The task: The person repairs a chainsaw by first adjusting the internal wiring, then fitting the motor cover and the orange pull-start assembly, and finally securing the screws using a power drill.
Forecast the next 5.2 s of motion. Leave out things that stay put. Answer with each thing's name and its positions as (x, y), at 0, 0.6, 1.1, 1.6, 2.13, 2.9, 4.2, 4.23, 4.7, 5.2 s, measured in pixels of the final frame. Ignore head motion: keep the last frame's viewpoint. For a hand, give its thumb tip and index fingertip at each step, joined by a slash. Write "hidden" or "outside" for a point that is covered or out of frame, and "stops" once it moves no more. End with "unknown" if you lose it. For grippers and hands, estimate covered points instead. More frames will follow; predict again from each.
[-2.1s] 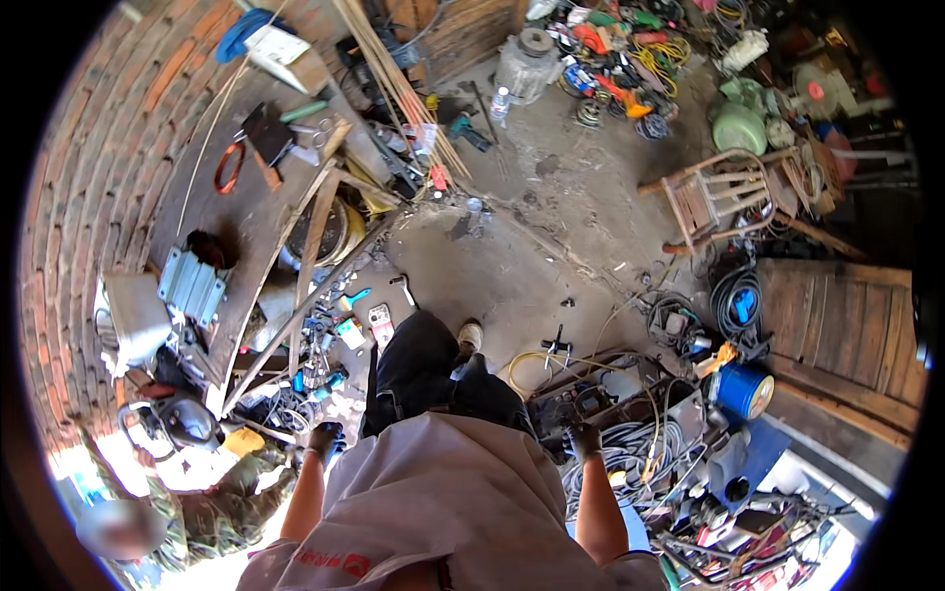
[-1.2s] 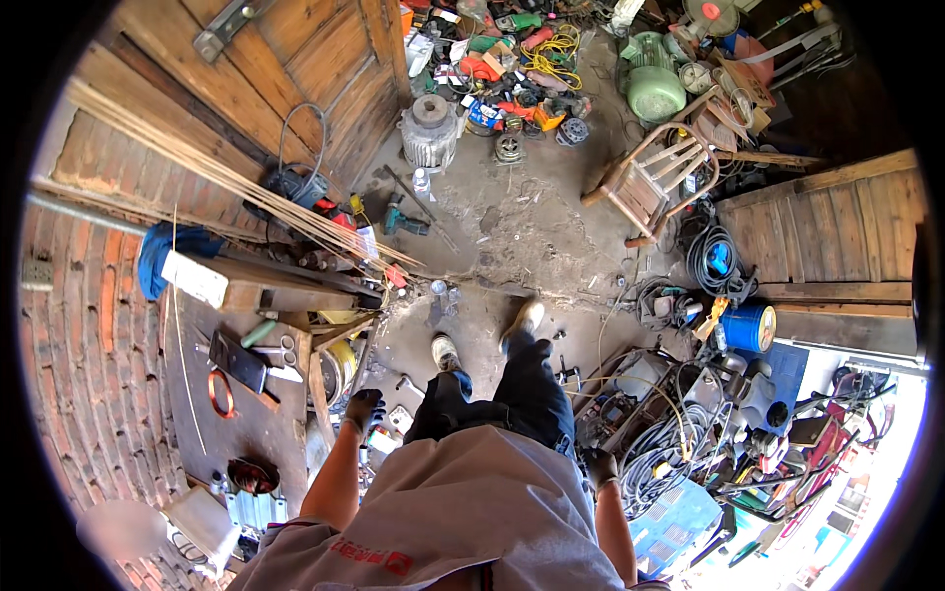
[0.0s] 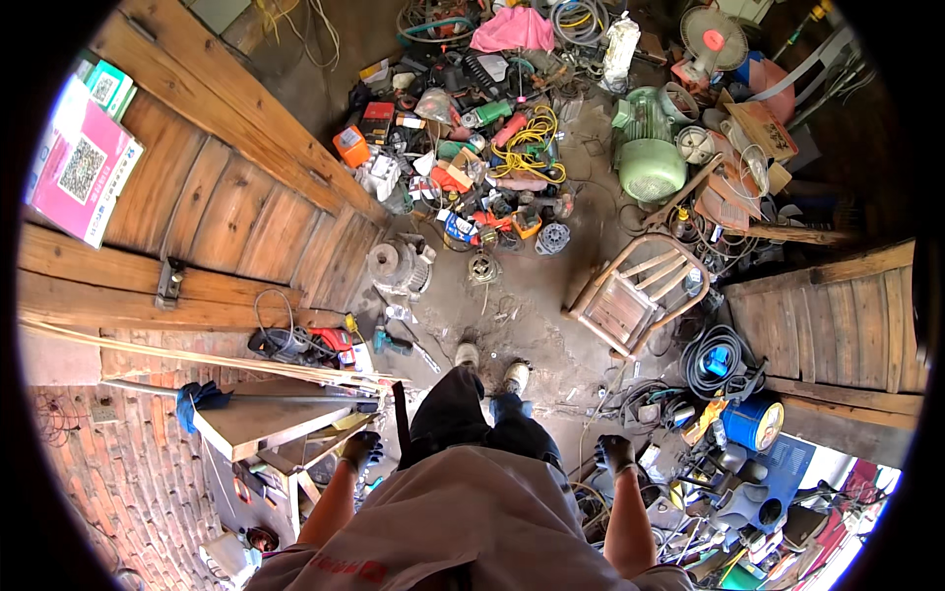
white zip tie: hidden hidden hidden hidden hidden hidden hidden hidden (511, 146) (407, 362)
left hand: (377, 434)/(378, 439) (386, 373)/(388, 377) (387, 364)/(388, 370) (431, 325)/(428, 329) (457, 309)/(451, 314) (442, 242)/(440, 249) (589, 146)/(591, 151) (592, 143)/(594, 147) (554, 142)/(549, 142) (457, 318)/(457, 300)
right hand: (600, 435)/(597, 441) (599, 449)/(594, 453) (573, 473)/(565, 477) (533, 509)/(526, 509) (525, 511)/(520, 512) (651, 322)/(648, 327) (664, 176)/(663, 175) (656, 166)/(655, 164) (554, 147)/(533, 134) (477, 300)/(443, 310)

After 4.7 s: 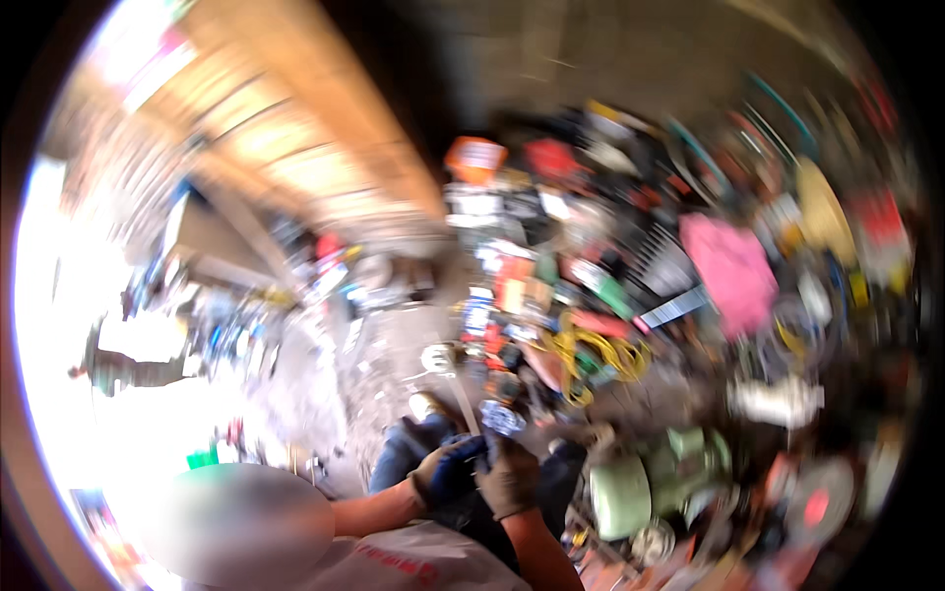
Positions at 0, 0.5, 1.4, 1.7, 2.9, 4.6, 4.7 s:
white zip tie: (464, 405) (224, 398) (166, 419) (161, 413) (131, 339) (134, 323) (135, 322)
left hand: (477, 460)/(493, 445) (247, 430)/(259, 425) (169, 412)/(170, 402) (162, 405)/(166, 399) (131, 346)/(136, 344) stops
right hand: (481, 456)/(488, 427) (262, 441)/(245, 419) (173, 409)/(164, 404) (169, 401)/(162, 396) (125, 346)/(131, 336) (132, 333)/(134, 333) (132, 332)/(135, 332)

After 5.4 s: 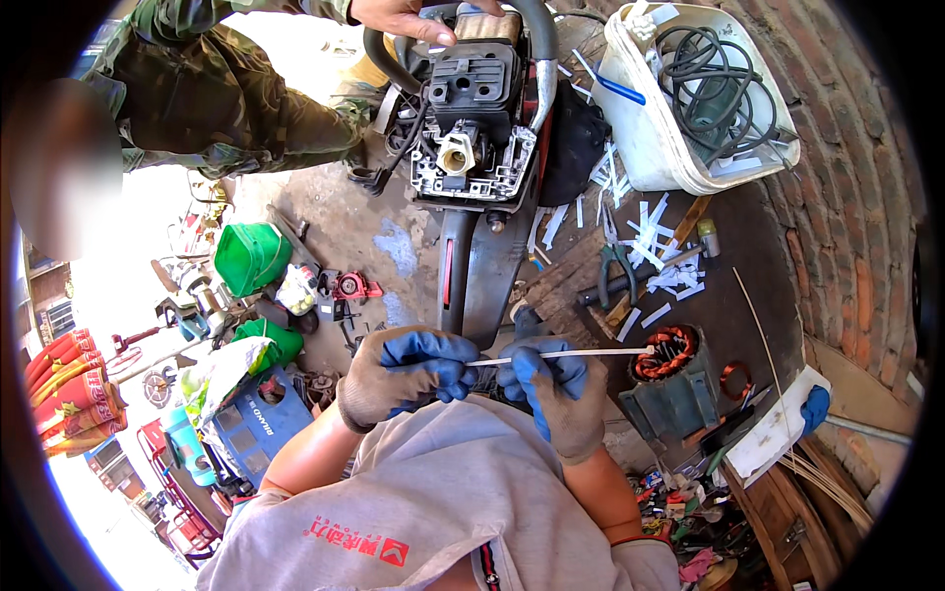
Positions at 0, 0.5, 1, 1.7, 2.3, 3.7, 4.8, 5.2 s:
white zip tie: (561, 355) (515, 347) (504, 372) (515, 384) (629, 291) (568, 264) (579, 257) (567, 269)
left hand: (448, 375)/(461, 345) (404, 440)/(412, 385) (406, 440)/(417, 411) (446, 408)/(446, 384) (480, 256)/(526, 251) (491, 236)/(531, 233) (487, 231)/(512, 215) (487, 242)/(508, 220)
right hand: (526, 362)/(518, 348) (470, 362)/(451, 372) (447, 399)/(441, 384) (465, 395)/(463, 374) (611, 301)/(621, 279) (548, 252)/(555, 243) (533, 233)/(545, 229) (512, 234)/(534, 237)

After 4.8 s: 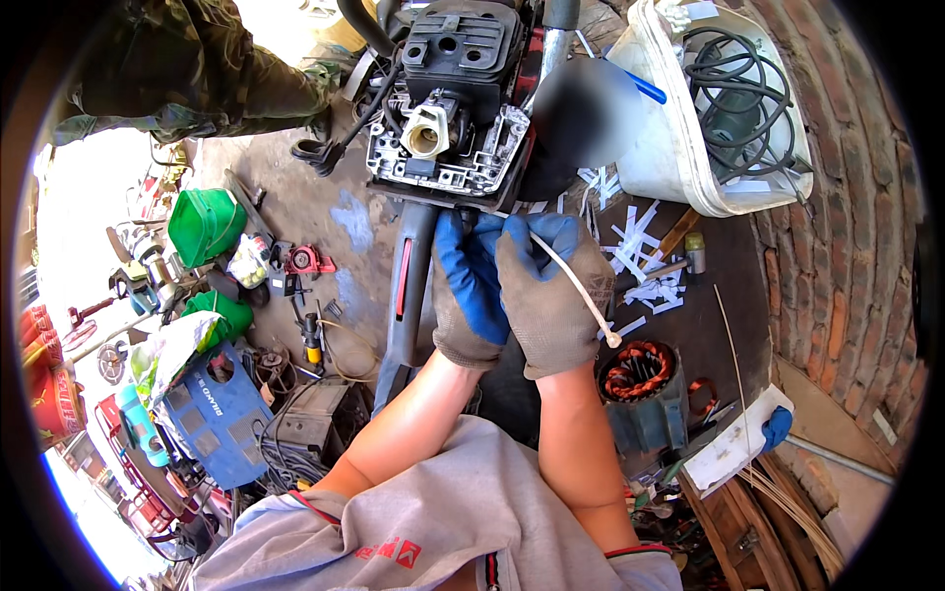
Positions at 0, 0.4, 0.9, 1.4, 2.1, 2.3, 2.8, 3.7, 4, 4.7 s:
white zip tie: (564, 267) (548, 278) (572, 256) (590, 257) (571, 259) (592, 231) (586, 243) (601, 235) (606, 244) (607, 268)
left hand: (458, 225)/(489, 208) (457, 237)/(483, 213) (452, 226)/(490, 208) (446, 231)/(485, 216) (451, 232)/(487, 213) (450, 225)/(482, 213) (461, 241)/(484, 214) (489, 241)/(504, 225) (495, 236)/(511, 220) (503, 242)/(525, 229)
right hand: (513, 234)/(528, 231) (489, 233)/(514, 240) (498, 226)/(517, 231) (508, 234)/(514, 228) (493, 232)/(512, 224) (501, 227)/(509, 224) (508, 225)/(508, 229) (526, 227)/(531, 217) (529, 232)/(532, 224) (524, 240)/(528, 233)

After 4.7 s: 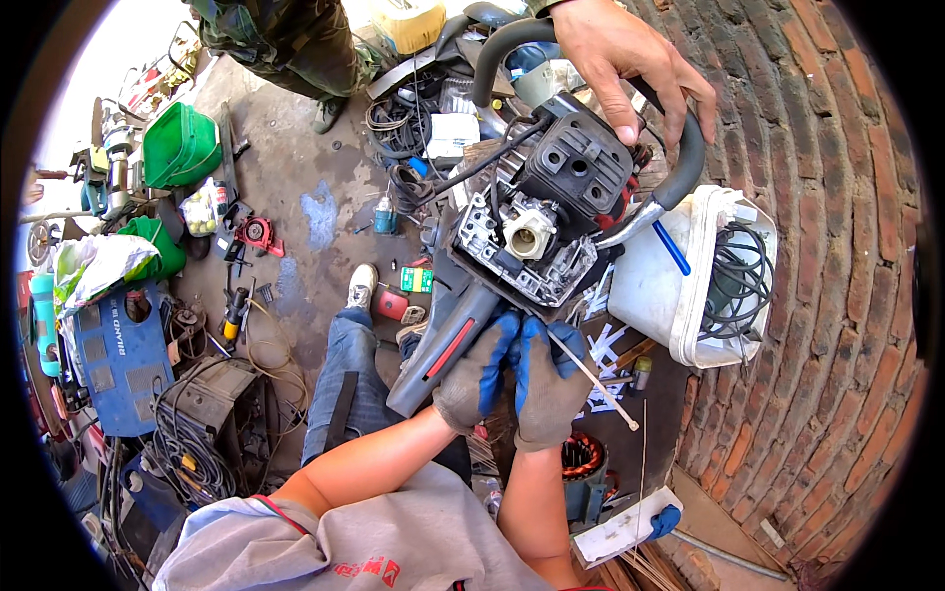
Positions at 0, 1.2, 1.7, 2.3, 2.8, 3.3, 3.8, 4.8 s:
white zip tie: (589, 375) (606, 396) (614, 387) (585, 369) (584, 352) (582, 355) (648, 442) hidden
left hand: (505, 323)/(524, 317) (501, 326)/(515, 323) (504, 322)/(520, 333) (514, 316)/(528, 317) (505, 313)/(530, 315) (503, 309)/(525, 309) (478, 436)/(494, 414) (660, 157)/(683, 177)
right hand: (532, 334)/(536, 328) (572, 351)/(567, 341) (600, 335)/(588, 310) (569, 314)/(566, 291) (564, 303)/(556, 279) (561, 296)/(553, 271) (644, 380)/(623, 360) (437, 327)/(457, 320)

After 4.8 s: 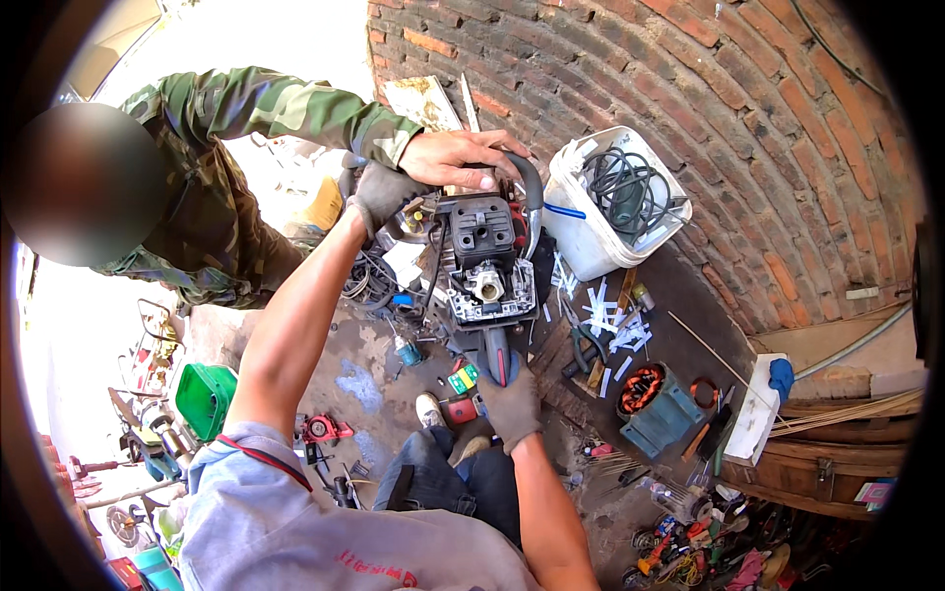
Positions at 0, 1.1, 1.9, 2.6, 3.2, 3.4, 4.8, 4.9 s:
chainsaw with exposed engine: (486, 259) (492, 529) (408, 425) (402, 427) (407, 416) (416, 411) stops
left hand: (496, 188)/(524, 179) (451, 543)/(440, 542) (380, 434)/(377, 433) (374, 437)/(370, 438) (302, 450)/(302, 449) (303, 449)/(303, 448) (347, 404)/(348, 400) (336, 413)/(334, 409)
right hand: (483, 374)/(493, 361) (543, 570)/(541, 548) (446, 456)/(445, 442) (438, 451)/(436, 436) (441, 445)/(441, 434) (445, 443)/(447, 432) stops

